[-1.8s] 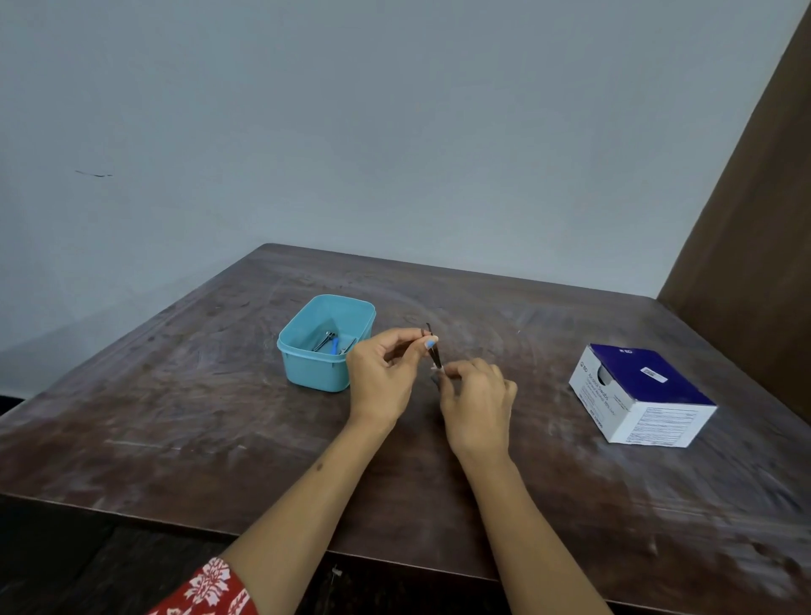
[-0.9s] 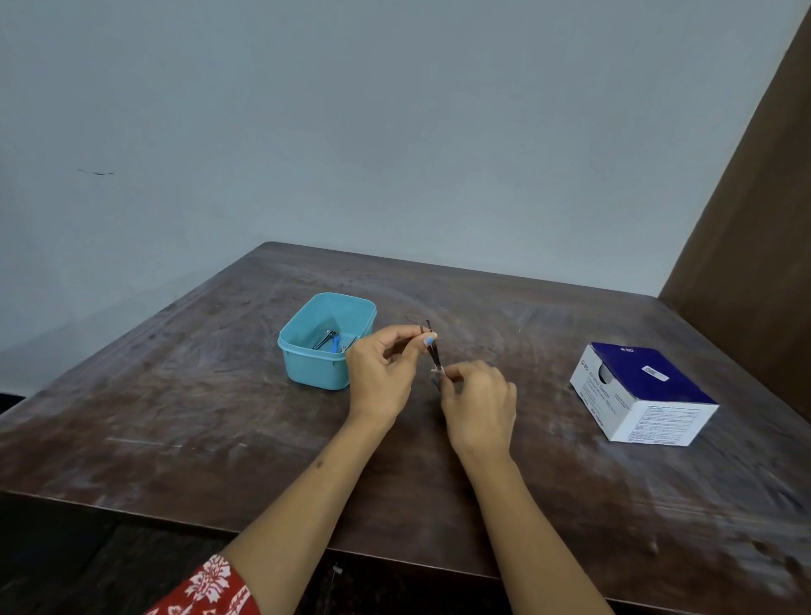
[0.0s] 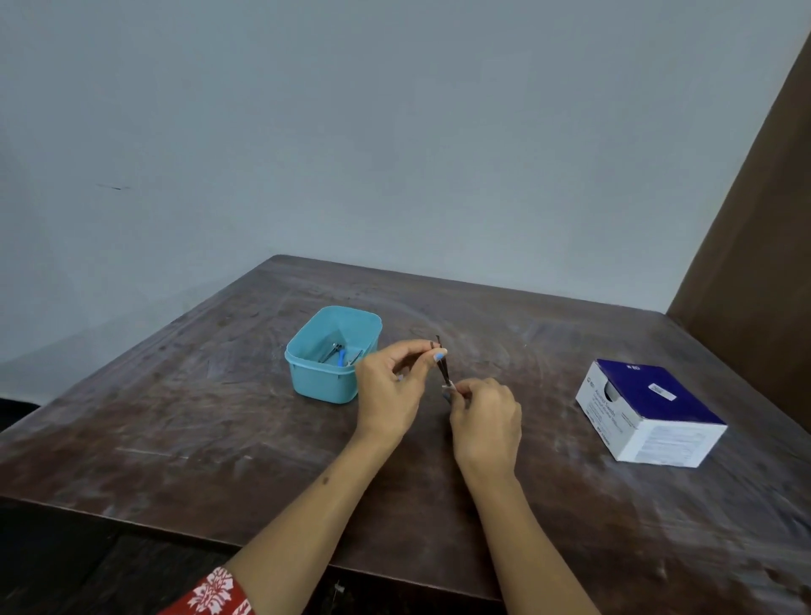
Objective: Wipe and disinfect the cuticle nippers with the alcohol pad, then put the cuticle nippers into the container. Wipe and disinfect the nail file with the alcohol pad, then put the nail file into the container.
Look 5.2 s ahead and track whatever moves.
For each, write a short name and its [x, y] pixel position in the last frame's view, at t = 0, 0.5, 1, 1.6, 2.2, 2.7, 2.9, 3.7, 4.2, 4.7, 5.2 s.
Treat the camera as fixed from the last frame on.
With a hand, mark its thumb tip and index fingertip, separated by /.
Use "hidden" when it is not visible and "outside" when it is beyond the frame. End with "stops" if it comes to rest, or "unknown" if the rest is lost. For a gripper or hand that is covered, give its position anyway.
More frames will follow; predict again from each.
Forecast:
slim metal cuticle nippers: [442, 363] [363, 295] [341, 331] hidden hidden hidden hidden hidden hidden hidden hidden
blue-handled nail file: hidden [399, 378] [399, 378] [399, 378] [395, 361] [443, 366] [460, 356] [456, 354] [465, 354] [448, 364] [444, 365]
small white alcohol pad: [449, 388] [464, 384] [462, 384] [457, 368] [466, 371] [468, 373] [468, 368] [467, 366] [462, 368] [451, 372] [448, 380]
left hand: [437, 352]/[436, 337] [371, 270]/[366, 270] [352, 312]/[346, 314] [343, 340]/[344, 335] [406, 392]/[411, 382] [421, 376]/[427, 363] [451, 381]/[453, 365] [454, 384]/[458, 364] [458, 386]/[460, 361] [450, 362]/[448, 354] [445, 360]/[444, 351]
right hand: [456, 384]/[452, 386] [468, 378]/[465, 390] [465, 377]/[463, 386] [463, 376]/[461, 365] [474, 378]/[478, 367] [475, 377]/[471, 359] [470, 375]/[475, 362] [473, 369]/[473, 356] [460, 367]/[460, 362] [455, 376]/[455, 371] [451, 380]/[447, 375]

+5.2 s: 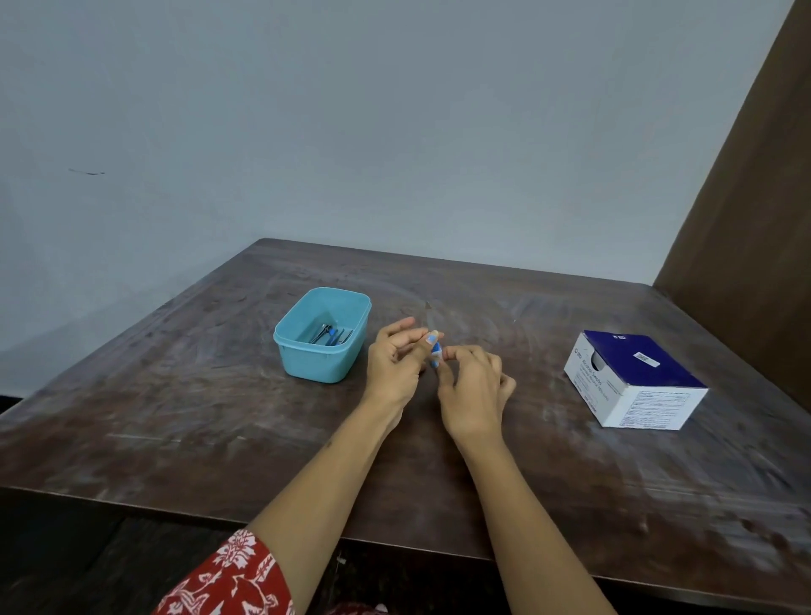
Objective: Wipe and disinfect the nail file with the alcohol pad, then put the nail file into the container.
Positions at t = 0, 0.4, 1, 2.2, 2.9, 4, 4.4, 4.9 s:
blue-handled nail file: [435, 342] [433, 341] [435, 335] [435, 331] [434, 332] [464, 376] [464, 378] [465, 348]
small white alcohol pad: [438, 358] [438, 360] [439, 354] [437, 352] [442, 358] [471, 341] stops
left hand: [435, 338]/[434, 329] [434, 341]/[435, 324] [435, 343]/[435, 331] [432, 341]/[435, 333] [431, 340]/[434, 335] [459, 382]/[461, 380] [459, 381]/[462, 375] [461, 374]/[465, 357]
right hand: [441, 357]/[437, 353] [441, 357]/[437, 358] [439, 354]/[436, 352] [438, 355]/[434, 353] [447, 358]/[444, 348] [482, 349]/[474, 333] stops

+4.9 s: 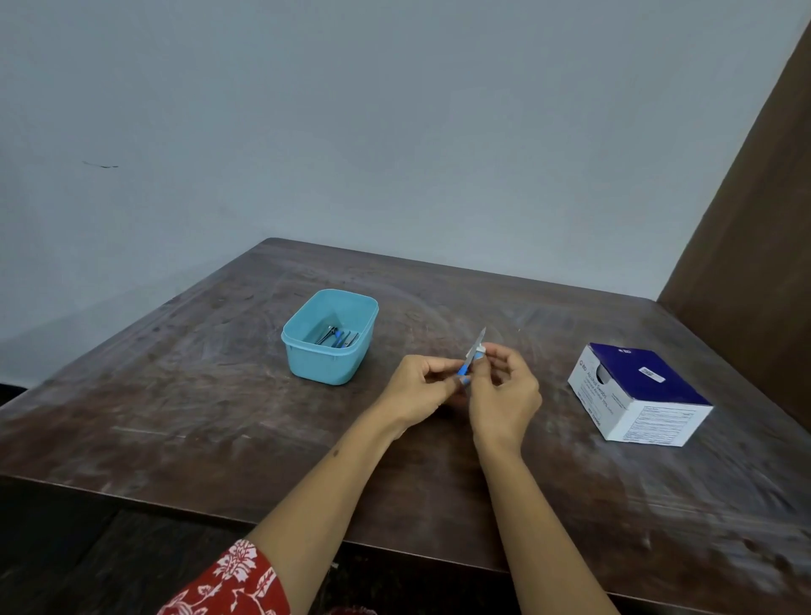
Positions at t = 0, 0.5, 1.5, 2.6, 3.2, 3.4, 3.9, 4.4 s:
blue-handled nail file: [471, 355] [465, 362] [464, 361] [428, 310] hidden hidden hidden hidden
small white alcohol pad: [480, 350] [466, 345] [465, 355] [503, 355] [493, 357] [490, 358] hidden hidden
left hand: [467, 381]/[471, 365] [454, 388]/[469, 378] [451, 396]/[466, 382] [424, 333]/[424, 317] [323, 327]/[321, 318] [323, 314]/[329, 311] [649, 524]/[671, 492] outside
right hand: [484, 358]/[480, 347] [473, 354]/[468, 340] [467, 358]/[465, 350] [513, 362]/[516, 350] [502, 362]/[502, 352] [498, 358]/[497, 353] [619, 538]/[616, 518] outside

